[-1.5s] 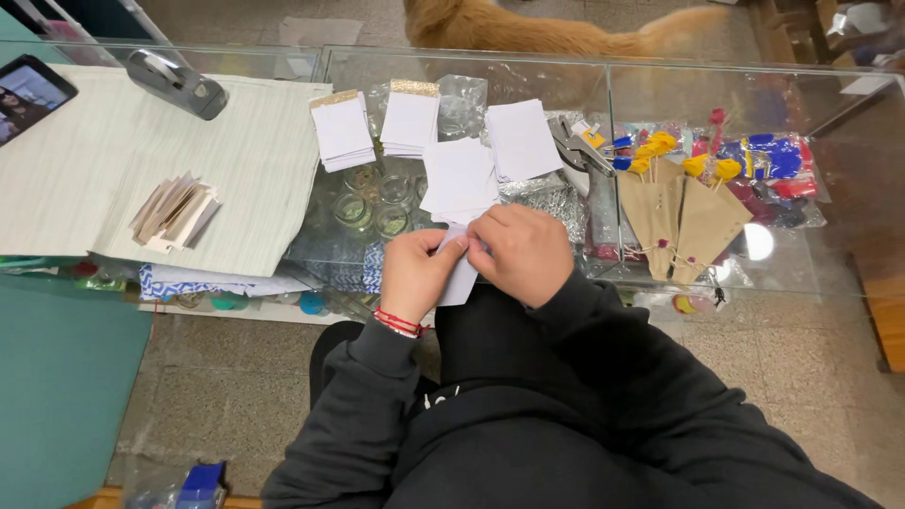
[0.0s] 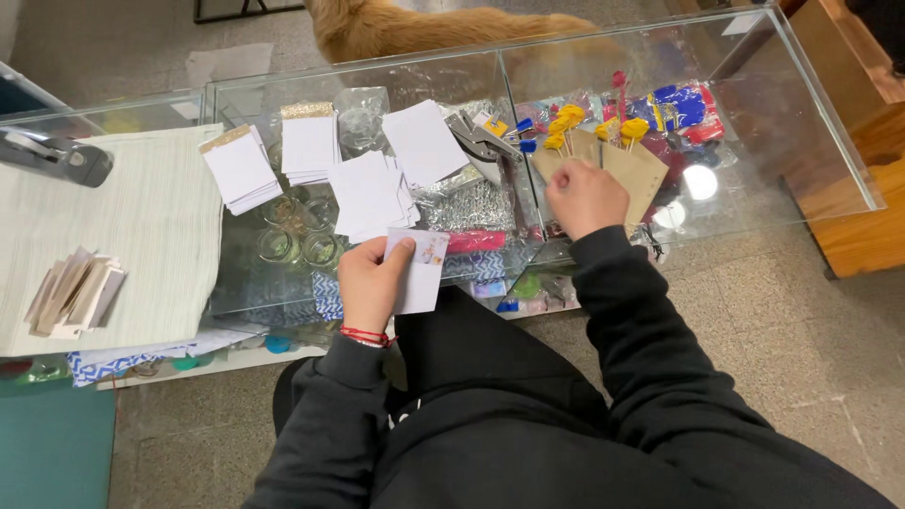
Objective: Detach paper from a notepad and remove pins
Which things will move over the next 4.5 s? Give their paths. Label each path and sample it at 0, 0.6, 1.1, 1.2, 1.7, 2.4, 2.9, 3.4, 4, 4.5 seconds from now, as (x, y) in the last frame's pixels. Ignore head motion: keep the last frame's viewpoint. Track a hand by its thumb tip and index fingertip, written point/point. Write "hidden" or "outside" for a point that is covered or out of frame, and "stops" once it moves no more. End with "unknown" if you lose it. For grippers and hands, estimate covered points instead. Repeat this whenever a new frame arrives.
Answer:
floral notepad cover: (420, 246) (387, 233) (273, 246) (267, 252) (73, 304) (86, 301) (94, 300) stops
white paper sheets: (417, 283) (399, 268) (368, 220) (364, 201) (368, 188) stops
notepad with gold glitter header: (239, 165) (239, 165) (239, 165) (239, 165) (239, 165) (239, 165) (239, 165) (240, 160) (294, 213) (368, 243)
left hand: (409, 242)/(408, 244) (372, 230)/(374, 230) (258, 256)/(258, 251) (249, 260)/(251, 255) (87, 322)/(66, 329) (122, 276)/(113, 271) (272, 185)/(256, 172) (230, 178)/(235, 178) (253, 240)/(269, 227) (341, 258)/(353, 255)
right hand: (553, 185)/(560, 191) (441, 243)/(432, 234) (386, 223)/(397, 217) (382, 206)/(391, 192) (378, 224)/(366, 202) (374, 229)/(362, 215) (373, 234)/(359, 223) (372, 233)/(360, 223) (353, 245)/(351, 207) (383, 235)/(382, 199)

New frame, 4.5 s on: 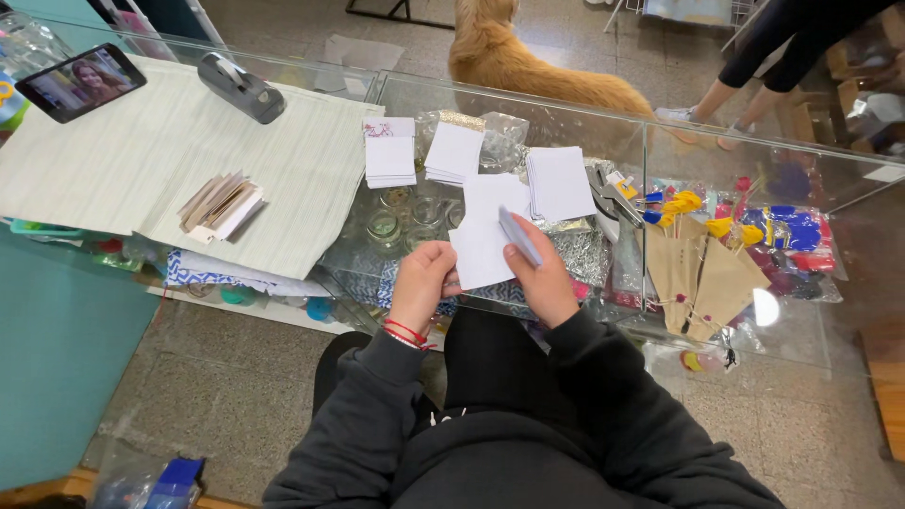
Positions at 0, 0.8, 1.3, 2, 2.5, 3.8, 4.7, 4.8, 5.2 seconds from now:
notepad with gold glitter header: (484, 250) (490, 279) (494, 279) (493, 276) (449, 281) (448, 274) (466, 279) stops
white paper sheets: hidden hidden hidden hidden (495, 217) (494, 198) stops
left hand: (451, 255)/(461, 256) (484, 276)/(486, 283) (487, 282)/(484, 292) (492, 282)/(487, 294) (446, 259)/(447, 265) (454, 251)/(458, 249) (454, 248)/(468, 252) stops
right hand: (507, 248)/(512, 217) (493, 269)/(501, 267) (493, 260)/(501, 262) (502, 256)/(510, 243) (513, 227)/(503, 236) (462, 251)/(455, 231) (469, 251)/(475, 234) stops

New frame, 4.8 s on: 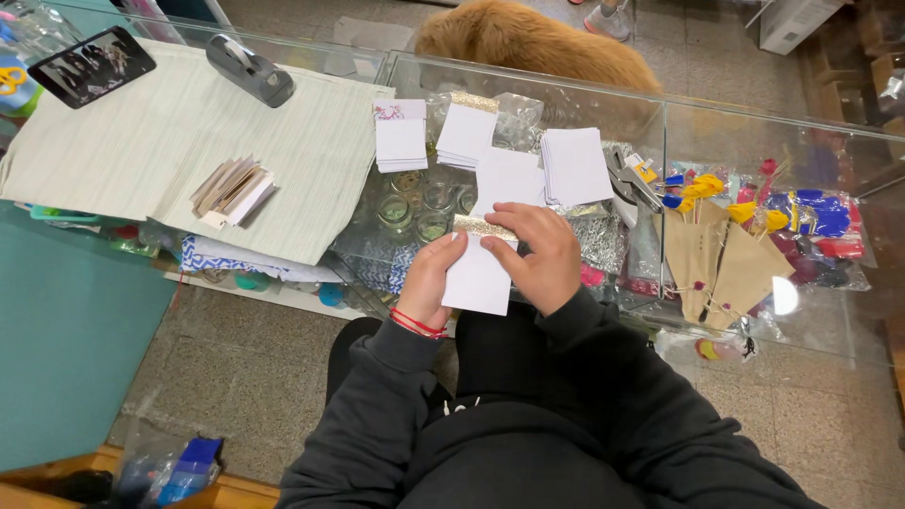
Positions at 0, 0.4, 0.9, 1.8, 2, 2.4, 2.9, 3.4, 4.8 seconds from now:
notepad with gold glitter header: (479, 264) (481, 262) (485, 262) (480, 263) (482, 263) (483, 254) (485, 247) (482, 253) (603, 200)
left hand: (465, 234)/(479, 238) (469, 234)/(483, 238) (473, 237)/(486, 241) (476, 238)/(482, 247) (476, 238)/(483, 245) (454, 230)/(473, 230) (451, 219)/(475, 219) (462, 235)/(474, 227) (496, 172)/(477, 147)
right hand: (483, 239)/(487, 220) (488, 240)/(489, 217) (493, 240)/(492, 219) (491, 242)/(490, 222) (491, 243)/(490, 223) (470, 306)/(470, 248) (471, 303)/(471, 239) (472, 309)/(472, 241) (573, 221)/(572, 223)

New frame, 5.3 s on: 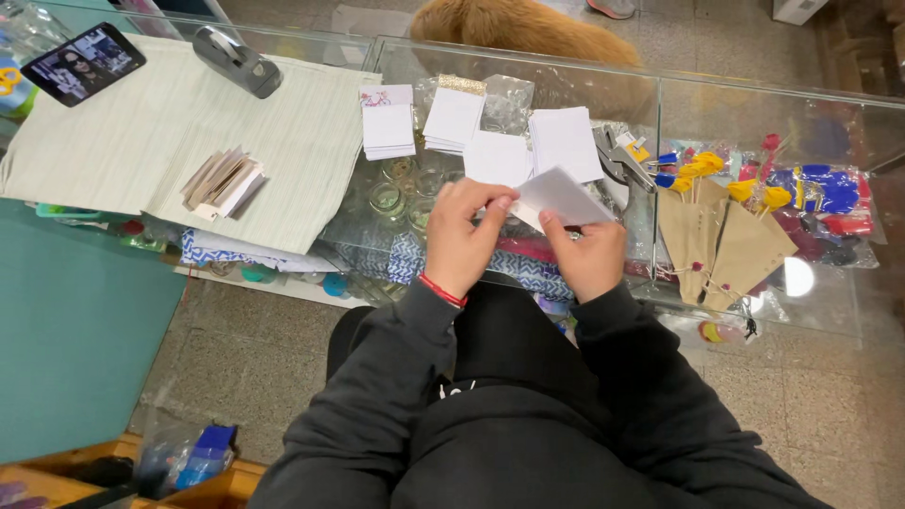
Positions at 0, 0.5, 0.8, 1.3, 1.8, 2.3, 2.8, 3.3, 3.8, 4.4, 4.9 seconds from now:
notepad with gold glitter header: (557, 202) (492, 250) (489, 257) (486, 254) (485, 255) (485, 260) (489, 258) (506, 253) (489, 258) (494, 253) (500, 237)
left hand: (507, 201)/(516, 198) (481, 221)/(480, 224) (489, 225)/(492, 233) (486, 224)/(487, 234) (488, 232)/(485, 244) (486, 234)/(484, 246) (489, 227)/(496, 242) (479, 228)/(497, 233) (486, 235)/(496, 236) (488, 226)/(487, 237) (499, 234)/(495, 238)
right hand: (545, 212)/(553, 228) (532, 225)/(511, 211) (533, 231)/(506, 215) (537, 232)/(510, 213) (507, 229)/(502, 221) (507, 231)/(501, 224) (513, 228)/(507, 222) (526, 228)/(515, 219) (513, 276)/(501, 227) (497, 257)/(495, 225) (510, 222)/(516, 222)

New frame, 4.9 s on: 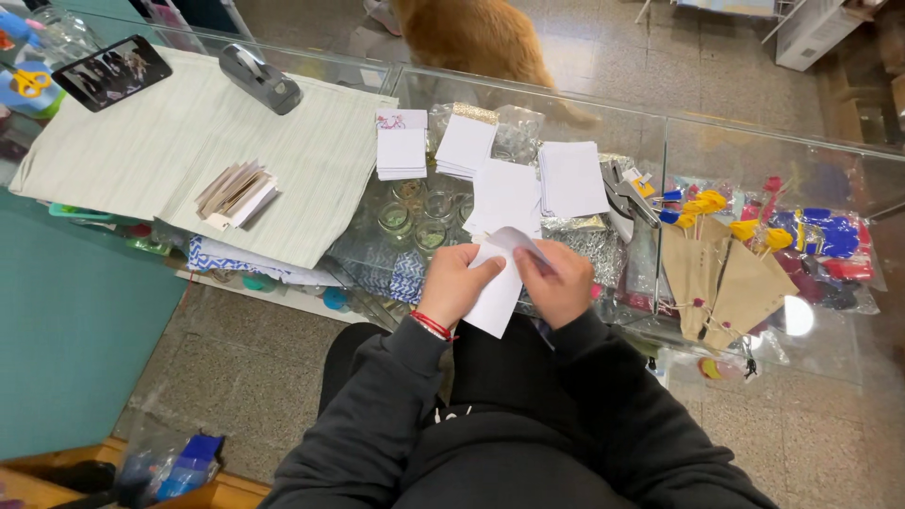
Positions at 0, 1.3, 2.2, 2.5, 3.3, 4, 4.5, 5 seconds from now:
notepad with gold glitter header: (505, 264) (557, 236) (485, 275) (482, 278) (478, 280) (478, 282) (484, 280) (486, 289)
left hand: (504, 262)/(500, 265) (531, 208)/(527, 230) (489, 250)/(489, 258) (490, 242)/(488, 257) (487, 252)/(467, 277) (489, 254)/(470, 277) (490, 250)/(468, 276) (500, 263)/(475, 283)
right hand: (516, 250)/(522, 251) (549, 228)/(549, 223) (502, 253)/(502, 247) (495, 256)/(494, 250) (497, 258)/(495, 256) (497, 254)/(504, 259) (503, 252)/(506, 253) (504, 260)/(519, 265)

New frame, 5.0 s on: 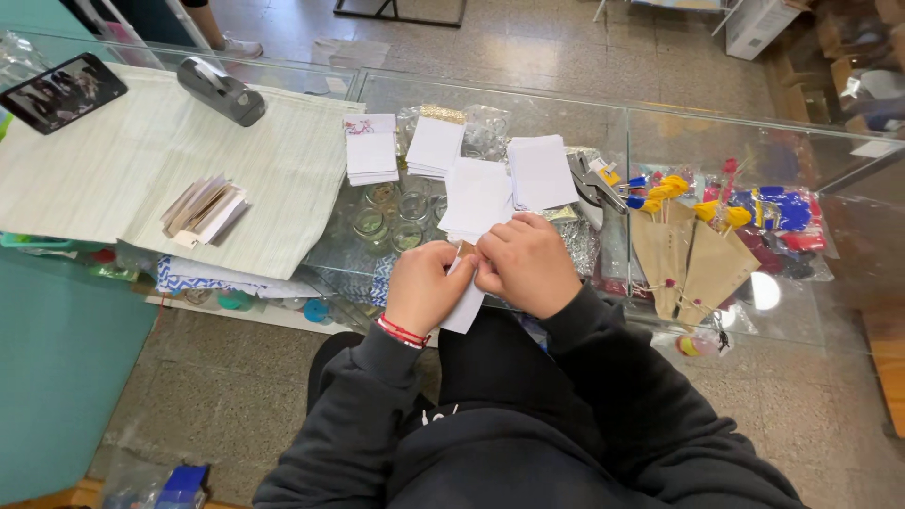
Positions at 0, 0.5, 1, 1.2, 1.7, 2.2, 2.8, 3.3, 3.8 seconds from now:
notepad with gold glitter header: (464, 287) (480, 298) (485, 295) (489, 297) (453, 268) (477, 191) (382, 167) (302, 197) (227, 226)
left hand: (475, 259)/(452, 282) (494, 271)/(462, 290) (499, 268)/(470, 289) (502, 269)/(472, 290) (441, 242)/(439, 256) (472, 177)/(466, 178) (372, 164)/(366, 177) (217, 207)/(214, 209) (370, 183)/(367, 171)
right hand: (479, 257)/(494, 261) (501, 270)/(507, 273) (504, 269)/(513, 273) (506, 270)/(515, 274) (660, 247)/(667, 249) (487, 249)/(482, 226) (478, 250)/(470, 220) stops

